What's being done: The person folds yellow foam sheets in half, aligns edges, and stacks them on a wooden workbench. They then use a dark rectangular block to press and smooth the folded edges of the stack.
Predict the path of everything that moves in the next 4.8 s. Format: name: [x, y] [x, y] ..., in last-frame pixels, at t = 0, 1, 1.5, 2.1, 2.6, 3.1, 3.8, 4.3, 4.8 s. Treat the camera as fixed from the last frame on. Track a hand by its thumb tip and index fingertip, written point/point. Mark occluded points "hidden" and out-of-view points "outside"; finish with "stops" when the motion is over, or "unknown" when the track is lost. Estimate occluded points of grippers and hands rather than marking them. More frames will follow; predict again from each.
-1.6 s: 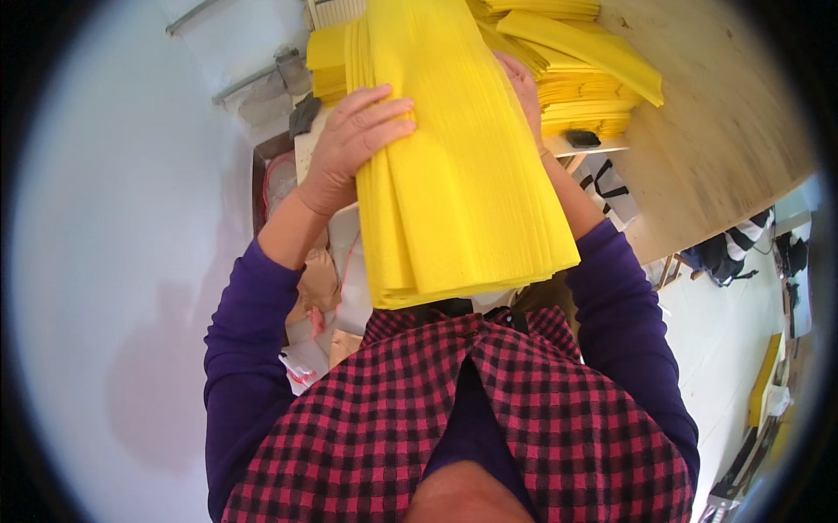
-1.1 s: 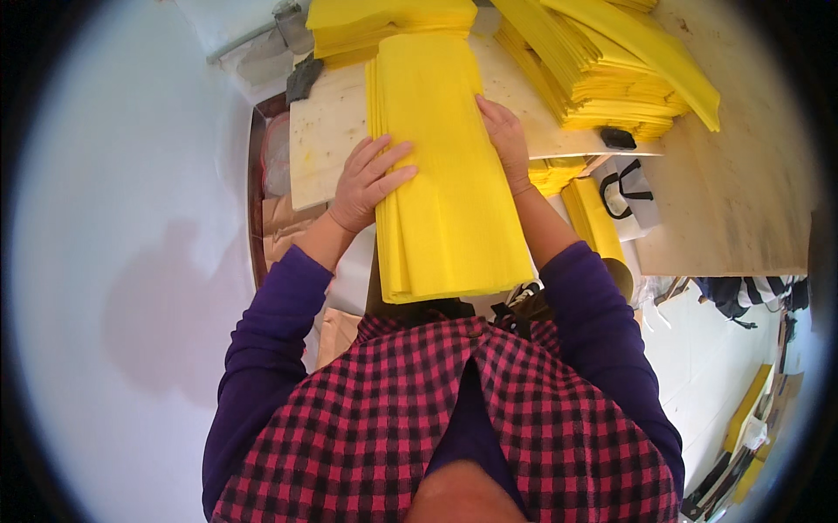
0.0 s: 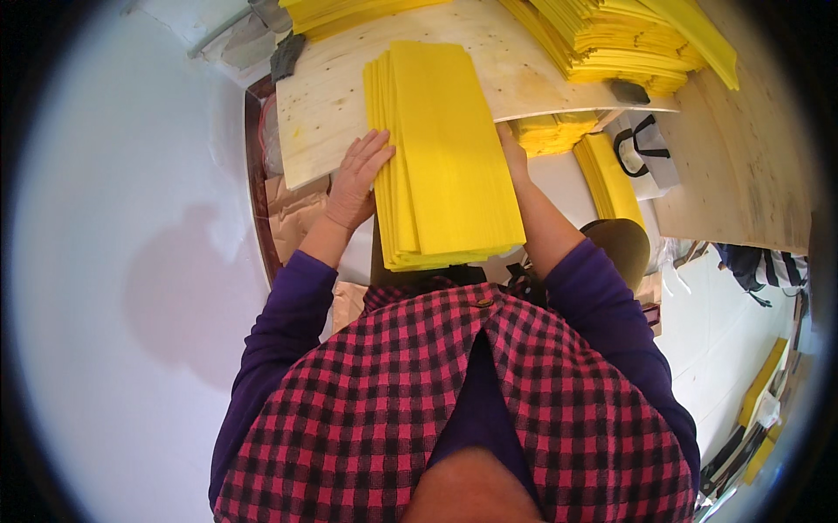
stack of folded yellow sheets: [441, 148] [434, 145] [434, 143] [424, 63] [419, 72] [418, 70] [417, 73] [418, 74] [417, 82]
left hand: [389, 174]/[393, 146] [381, 124]/[400, 131] [396, 128]/[399, 124] [375, 59]/[388, 54] [371, 74]/[366, 73] [395, 70]/[380, 58] [387, 79]/[373, 69] [387, 90]/[378, 84] [374, 96]/[366, 90]
right hand: [494, 114]/[475, 126] [477, 118]/[451, 132] [478, 124]/[452, 136] [463, 33]/[445, 49] [456, 43]/[441, 60] [453, 41]/[445, 45] [445, 54]/[452, 49] [465, 67]/[453, 67] [483, 67]/[477, 65]

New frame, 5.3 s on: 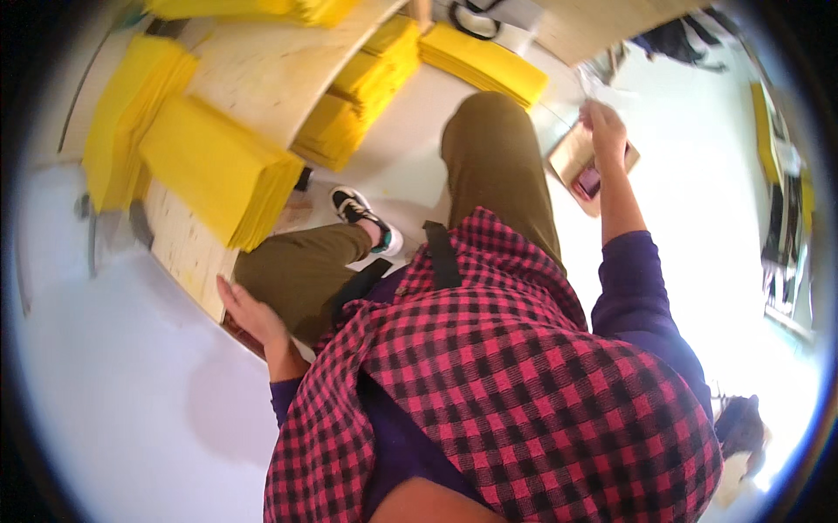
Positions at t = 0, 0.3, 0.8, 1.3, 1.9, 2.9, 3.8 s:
red rectangular ink tray: [591, 182] [591, 182] [591, 182] [607, 173] hidden [482, 156] [482, 157]
brown paper sheet: [579, 163] [579, 163] [589, 159] [591, 157] [562, 149] [478, 127] [494, 121]
left hand: [233, 286]/[220, 276] [227, 283]/[215, 275] [223, 297]/[212, 293] [233, 319]/[222, 317] [243, 319]/[234, 311] [242, 311]/[234, 305] [250, 317]/[240, 309]
right hand: [593, 104]/[584, 103] [582, 209]/[578, 210] [547, 189]/[546, 186] [551, 185]/[552, 187] [503, 163]/[499, 162] [539, 137]/[543, 137] [541, 182]/[534, 184]

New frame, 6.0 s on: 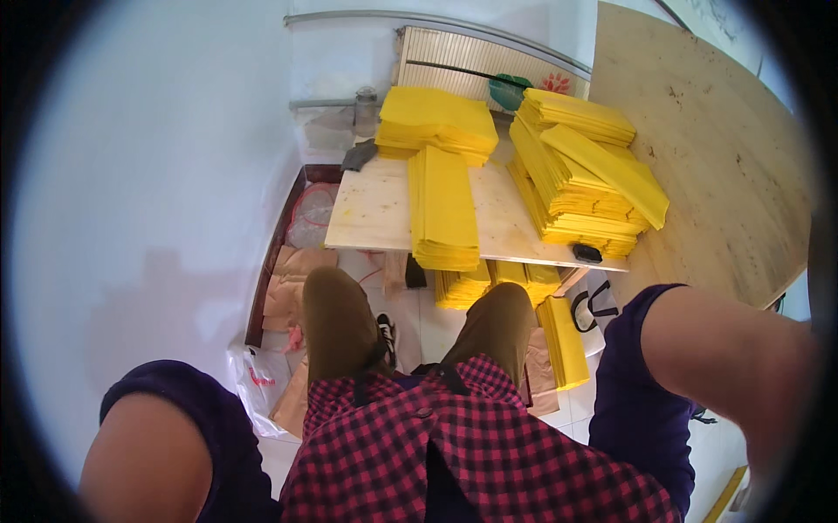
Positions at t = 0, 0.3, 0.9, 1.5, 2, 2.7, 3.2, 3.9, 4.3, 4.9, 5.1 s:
stack of folded yellow sheets: [443, 205] [443, 205] [443, 205] [444, 207] [446, 206] [478, 219] [485, 216] [487, 214] [488, 216] [487, 224] [487, 224]

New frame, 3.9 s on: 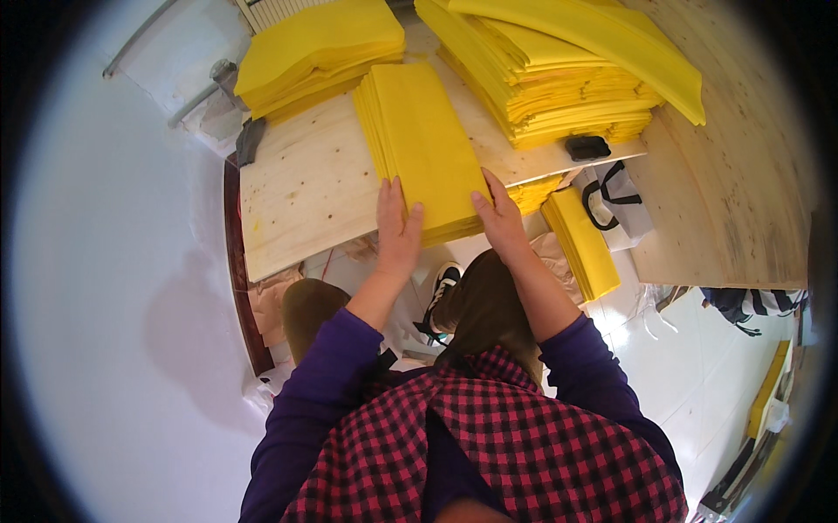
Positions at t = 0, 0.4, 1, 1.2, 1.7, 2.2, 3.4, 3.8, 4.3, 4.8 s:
dark wooden stamp block: hidden hidden hidden hidden [540, 292] [529, 290] [600, 298] [617, 294] [549, 290] [526, 293]
left hand: [417, 206]/[395, 179] [409, 191]/[398, 191] [410, 197]/[404, 206] [409, 197]/[403, 204] [381, 192]/[383, 189] [367, 191]/[376, 189] [363, 188]/[377, 187] [371, 186]/[379, 181] [321, 215]/[324, 197] [269, 292]/[268, 282]
right hand: [473, 193]/[481, 171] [478, 191]/[484, 173] [480, 192]/[482, 186] [481, 190]/[483, 183] [576, 281]/[573, 284] [540, 305]/[543, 305] [606, 306]/[594, 294] [623, 303]/[607, 287] [553, 300]/[557, 295] [535, 301]/[535, 301]

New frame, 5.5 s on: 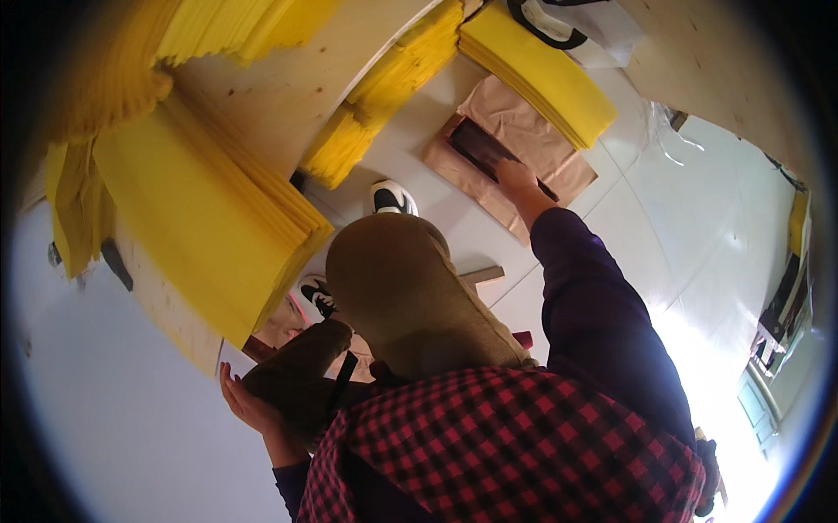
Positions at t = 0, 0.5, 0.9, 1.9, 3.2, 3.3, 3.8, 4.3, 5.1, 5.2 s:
dark wooden stamp block: [498, 161] [521, 148] [584, 188] [113, 193] [54, 333] [55, 335] [65, 306] [151, 158] [170, 152] [172, 151]
left hand: [227, 383]/[225, 365] [232, 378]/[231, 359] [203, 337]/[187, 312] [205, 260]/[185, 232] [206, 256]/[190, 225] [207, 255]/[190, 225] [211, 255]/[191, 225] stops
right hand: [503, 172]/[504, 170] [527, 162]/[534, 153] [607, 224]/[632, 213] [115, 176]/[139, 125] [48, 298]/[66, 287] [51, 302]/[66, 291] [51, 277]/[68, 240] [141, 148]/[162, 98] [156, 148]/[176, 102] [158, 149]/[177, 103]

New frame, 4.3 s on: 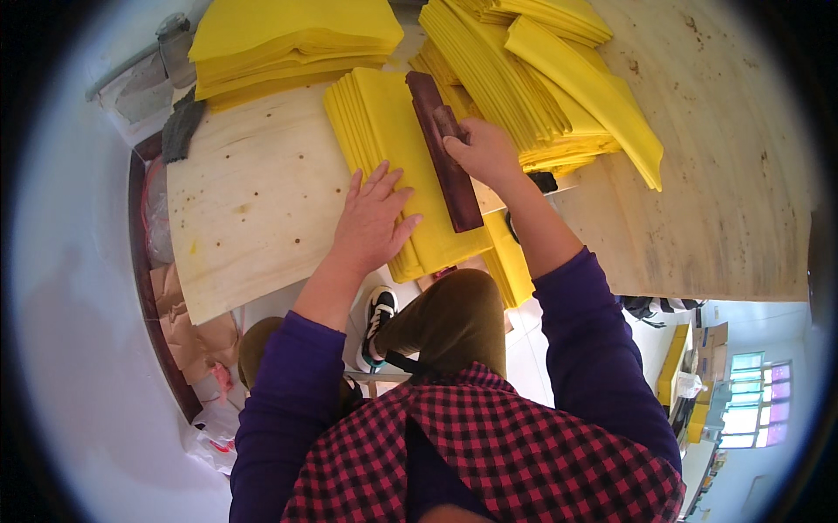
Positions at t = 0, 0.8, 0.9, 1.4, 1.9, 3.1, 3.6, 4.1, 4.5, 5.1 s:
folded yellow sheet with red stamp: [418, 166] [418, 166] [418, 166] [418, 166] [418, 166] [418, 166] [428, 168] [415, 161] [378, 172] [235, 215]
dark wooden stamp block: [445, 149] [433, 154] [432, 155] [429, 158] [424, 163] [531, 147] [599, 260] [590, 280] [592, 281] [584, 268]
left hand: [415, 216]/[409, 192] [418, 218]/[409, 191] [418, 218]/[409, 191] [417, 218]/[408, 192] [415, 221]/[405, 195] [409, 215]/[403, 185] [395, 193]/[379, 195] [386, 168]/[371, 176] [337, 169]/[333, 171] [202, 237]/[203, 240]
right hand: [449, 141]/[460, 137] [435, 145]/[446, 140] [432, 145]/[444, 141] [424, 148]/[439, 143] [419, 154]/[432, 147] [540, 152]/[544, 153] [606, 268]/[606, 266] [597, 288]/[596, 287] [599, 288]/[598, 289] [593, 277]/[594, 275]

